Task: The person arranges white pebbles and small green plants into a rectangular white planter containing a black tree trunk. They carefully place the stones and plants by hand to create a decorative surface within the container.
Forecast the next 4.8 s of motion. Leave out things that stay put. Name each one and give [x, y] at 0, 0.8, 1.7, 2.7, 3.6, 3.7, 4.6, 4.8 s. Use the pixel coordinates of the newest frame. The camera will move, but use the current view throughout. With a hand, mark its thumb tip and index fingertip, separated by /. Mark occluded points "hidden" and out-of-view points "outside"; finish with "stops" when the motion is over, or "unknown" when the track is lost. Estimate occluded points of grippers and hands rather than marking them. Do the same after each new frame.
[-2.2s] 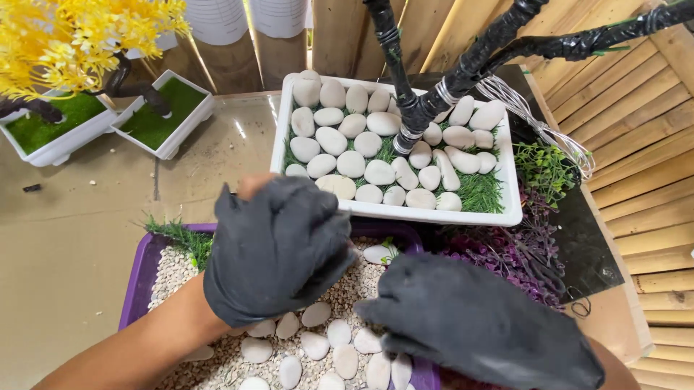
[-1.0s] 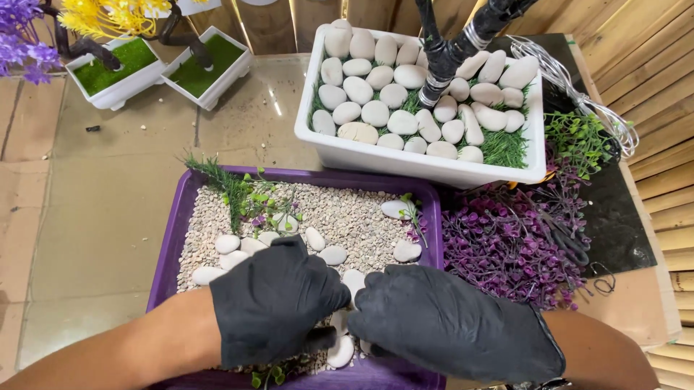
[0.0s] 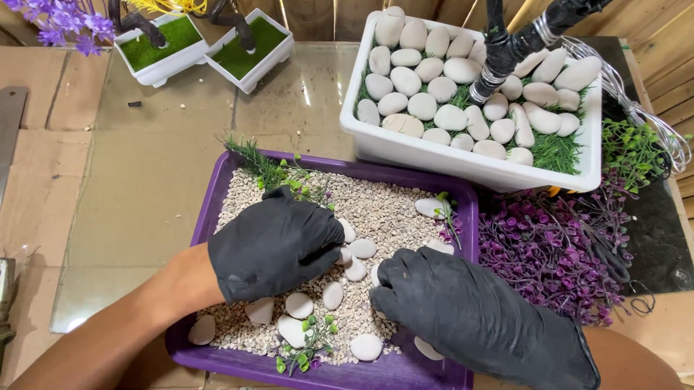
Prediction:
white oval pebble: [378, 274] [356, 271] [353, 271] [362, 267] [585, 121] [568, 123] hidden hidden
left hand: [342, 249]/[308, 256] [294, 300]/[305, 287] [263, 234]/[269, 243] [248, 215]/[294, 210] [581, 119]/[581, 111] [586, 119]/[569, 108] [540, 145]/[558, 117] [551, 144]/[564, 138]
right hand: [399, 298]/[391, 301] [363, 306]/[353, 298] [384, 283]/[371, 282] [390, 288]/[361, 272] [580, 133]/[593, 103] [569, 131]/[583, 97] [568, 137]/[579, 119] [596, 124]/[572, 117]

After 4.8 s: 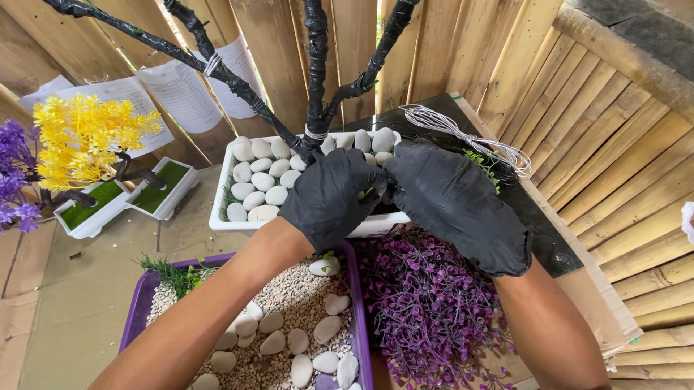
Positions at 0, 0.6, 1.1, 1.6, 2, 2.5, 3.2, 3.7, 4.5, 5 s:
smooth white pebble: hidden hidden hidden hidden hidden hidden [223, 347] [328, 246] [385, 209] [383, 209]
left hand: [376, 194]/[383, 188] [393, 207]/[385, 172] [392, 187]/[389, 165] [233, 292]/[230, 303] outside [194, 384]/[204, 374] [221, 350]/[209, 353] [314, 248]/[324, 239] [381, 198]/[369, 214] [387, 200]/[389, 204]
right hand: [378, 177]/[368, 176] [390, 195]/[391, 161] [385, 197]/[379, 174] [393, 193]/[402, 184] [393, 205]/[394, 185] [370, 245]/[381, 225] [378, 240]/[368, 206] [399, 201]/[393, 175] [406, 190]/[399, 168] [400, 187]/[401, 174]

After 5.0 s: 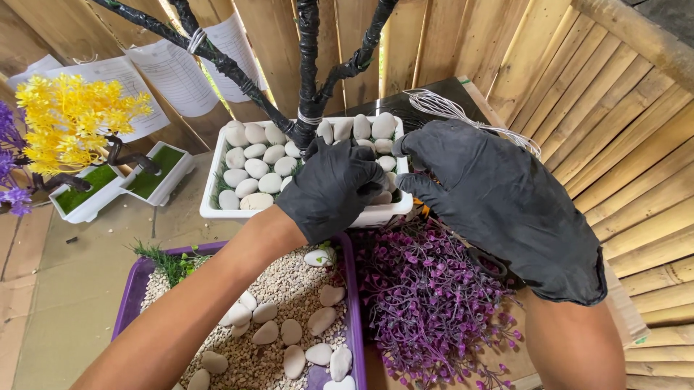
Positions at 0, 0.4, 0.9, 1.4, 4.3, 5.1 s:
left hand: [385, 188]/[387, 192] [390, 187]/[391, 172] [371, 177]/[380, 168] [382, 184]/[376, 175] [350, 145]/[384, 154] [262, 232]/[259, 194]
right hand: [396, 174]/[398, 160] [382, 140]/[367, 142] [407, 175]/[385, 168] [414, 204]/[389, 162] [435, 169]/[421, 143] [353, 206]/[331, 149]

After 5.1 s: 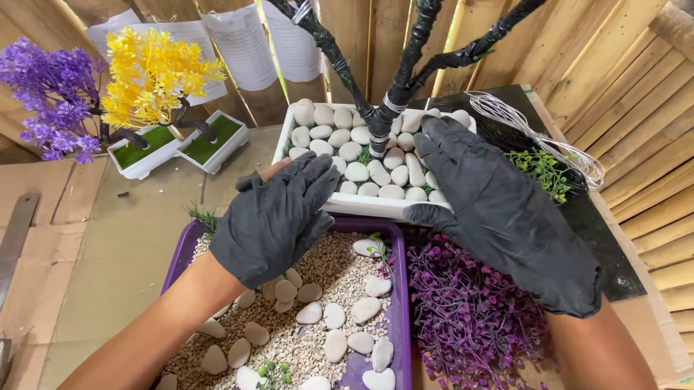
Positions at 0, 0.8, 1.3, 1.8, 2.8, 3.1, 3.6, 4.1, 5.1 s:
left hand: [327, 214]/[333, 176] [354, 210]/[354, 165] [334, 190]/[347, 158] [320, 186]/[335, 168] [335, 197]/[318, 157] [316, 171]/[309, 177] [316, 176]/[326, 152] [328, 187]/[328, 155] [315, 179]/[338, 157]
right hand: [430, 201]/[422, 141] [399, 207]/[383, 152] [390, 218]/[384, 158] [381, 211]/[382, 152] [387, 215]/[388, 167] [386, 213]/[398, 175] stops

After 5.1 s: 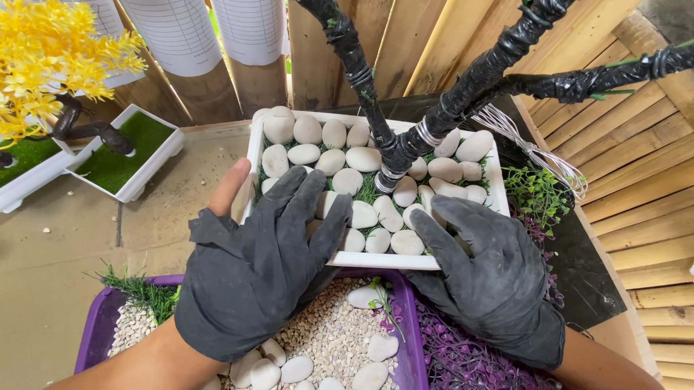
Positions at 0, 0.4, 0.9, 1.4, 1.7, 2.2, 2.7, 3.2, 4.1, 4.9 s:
left hand: [303, 220]/[343, 197] [313, 230]/[340, 197] [317, 229]/[325, 191] [325, 236]/[326, 196] [323, 240]/[337, 211] [315, 244]/[332, 228] [348, 279]/[306, 228] [336, 254]/[303, 202] [334, 256]/[345, 189] [336, 253]/[350, 200]
right hand: [407, 265]/[418, 214] [405, 267]/[417, 213] [406, 267]/[419, 214] [408, 265]/[427, 217] [406, 265]/[422, 217] [407, 264]/[418, 220] [406, 269]/[425, 228] [423, 278]/[440, 209] [424, 272]/[422, 203] [399, 287]/[398, 200]

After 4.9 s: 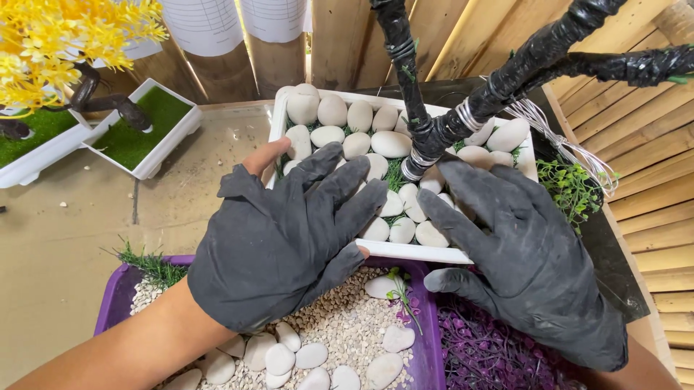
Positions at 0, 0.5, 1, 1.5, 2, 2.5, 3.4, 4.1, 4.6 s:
left hand: [356, 244]/[373, 190] [360, 240]/[352, 196] [364, 241]/[353, 194] [365, 248]/[361, 189] [348, 235]/[330, 217] [328, 211]/[329, 183] [347, 234]/[348, 198] [347, 241]/[352, 184] [353, 231]/[367, 198]
right hand: [421, 281]/[424, 192] [425, 262]/[443, 196] [431, 252]/[444, 195] [433, 252]/[445, 197] [441, 272]/[451, 207] [479, 233]/[464, 198] [462, 262]/[443, 200] [457, 265]/[451, 199] [459, 266]/[436, 213]

